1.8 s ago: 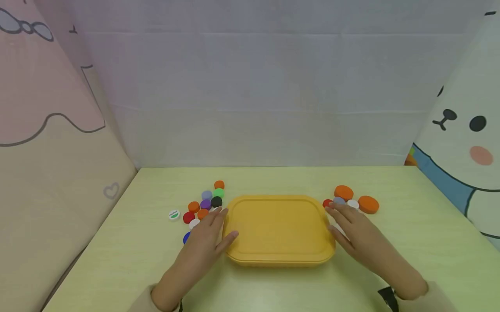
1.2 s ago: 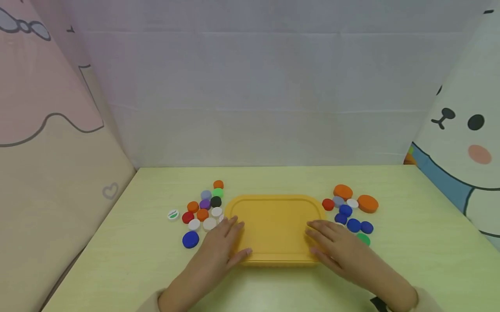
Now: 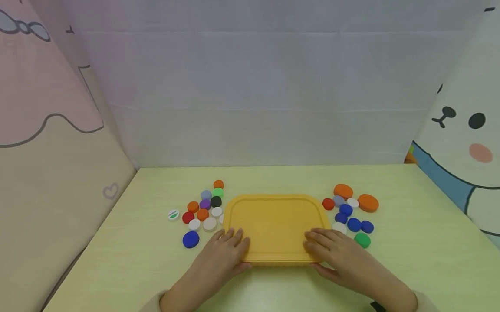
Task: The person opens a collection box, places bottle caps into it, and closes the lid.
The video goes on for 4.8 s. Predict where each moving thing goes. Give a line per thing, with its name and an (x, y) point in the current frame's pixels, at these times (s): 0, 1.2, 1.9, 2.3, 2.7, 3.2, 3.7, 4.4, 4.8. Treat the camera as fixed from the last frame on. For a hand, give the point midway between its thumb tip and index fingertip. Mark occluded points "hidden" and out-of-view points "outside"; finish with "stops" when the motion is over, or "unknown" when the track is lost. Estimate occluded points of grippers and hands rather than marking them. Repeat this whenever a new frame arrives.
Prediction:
yellow plastic box lid: (278, 227) (278, 226) (279, 224) (279, 222) (279, 216) (277, 211) (276, 201) (275, 179) (275, 176)
left hand: (248, 254) (247, 255) (249, 248) (248, 245) (239, 233) (229, 208) (230, 200) (234, 183) (235, 180)
right hand: (307, 257) (309, 259) (309, 253) (318, 243) (321, 233) (322, 225) (322, 206) (316, 175) (310, 164)

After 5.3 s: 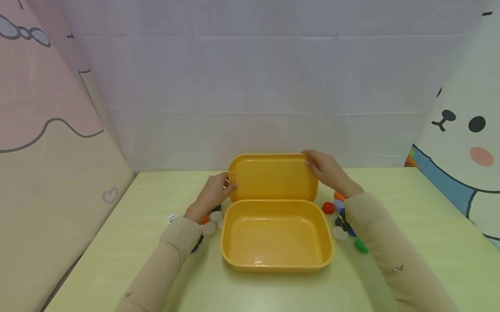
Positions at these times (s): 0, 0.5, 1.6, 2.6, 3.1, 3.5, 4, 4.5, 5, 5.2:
yellow plastic box lid: (273, 178) (274, 180) (273, 190) stops
white bottle cap: (340, 233) (340, 233) (340, 233) (340, 233) (340, 233) (340, 233) (340, 233) (339, 232) (339, 225) (338, 217)
left hand: (235, 185) (232, 183) (238, 189) (234, 198) (233, 214) (232, 217) stops
right hand: (302, 159) (300, 161) (296, 174) (316, 182) (327, 206) (333, 221) (337, 235) (337, 237) (337, 227) (335, 219)

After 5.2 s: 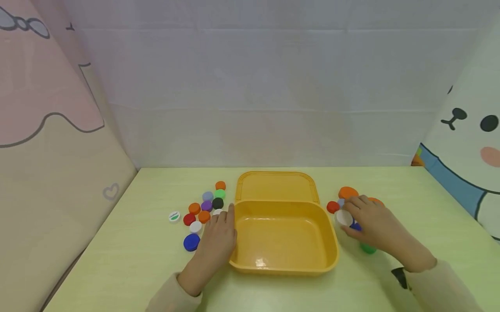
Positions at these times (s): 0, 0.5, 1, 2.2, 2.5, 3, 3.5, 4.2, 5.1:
white bottle cap: (344, 218) (325, 208) (302, 222) (296, 233) stops
right hand: (340, 219) (324, 210) (301, 224) (294, 233) (298, 220) (320, 199) (335, 198) (333, 209) (333, 207)

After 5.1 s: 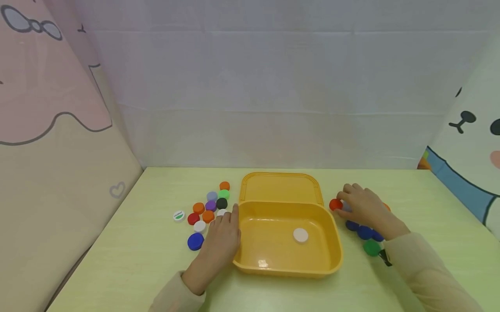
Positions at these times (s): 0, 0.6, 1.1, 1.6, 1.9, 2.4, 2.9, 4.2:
red bottle cap: (336, 205) (322, 202) (310, 225) (305, 244) (306, 250) stops
right hand: (337, 209) (324, 206) (312, 228) (306, 248) (307, 252) (308, 255) (309, 239) (349, 223)

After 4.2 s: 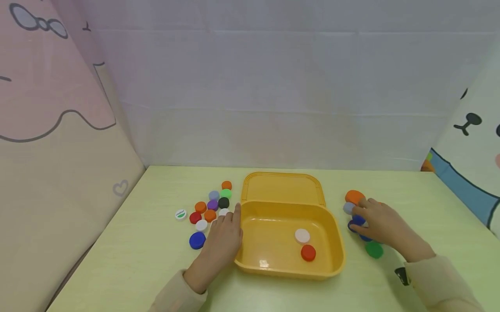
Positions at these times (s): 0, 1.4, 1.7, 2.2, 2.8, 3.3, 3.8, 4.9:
dark blue bottle cap: (354, 225) (352, 222) (349, 219) (338, 212) (317, 228) (316, 237) stops
right hand: (351, 225) (350, 225) (347, 221) (338, 218) (318, 233) (315, 240) (315, 242) (315, 233)

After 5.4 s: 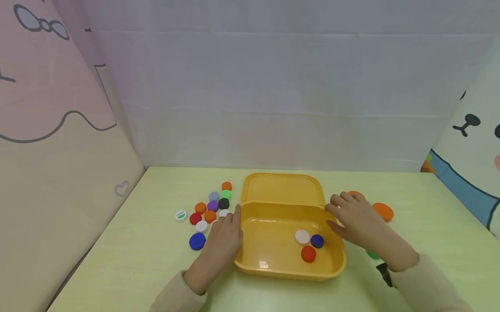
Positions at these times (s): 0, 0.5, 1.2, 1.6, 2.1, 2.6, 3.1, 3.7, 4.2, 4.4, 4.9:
blue bottle cap: (360, 218) (360, 218) (360, 218) (360, 217) (358, 219) (354, 213) (342, 210) (317, 222) (301, 236) (297, 241) (294, 246)
right hand: (327, 219) (348, 213) (359, 220) (358, 221) (357, 221) (353, 215) (341, 214) (316, 225) (301, 240) (297, 243) (292, 249)

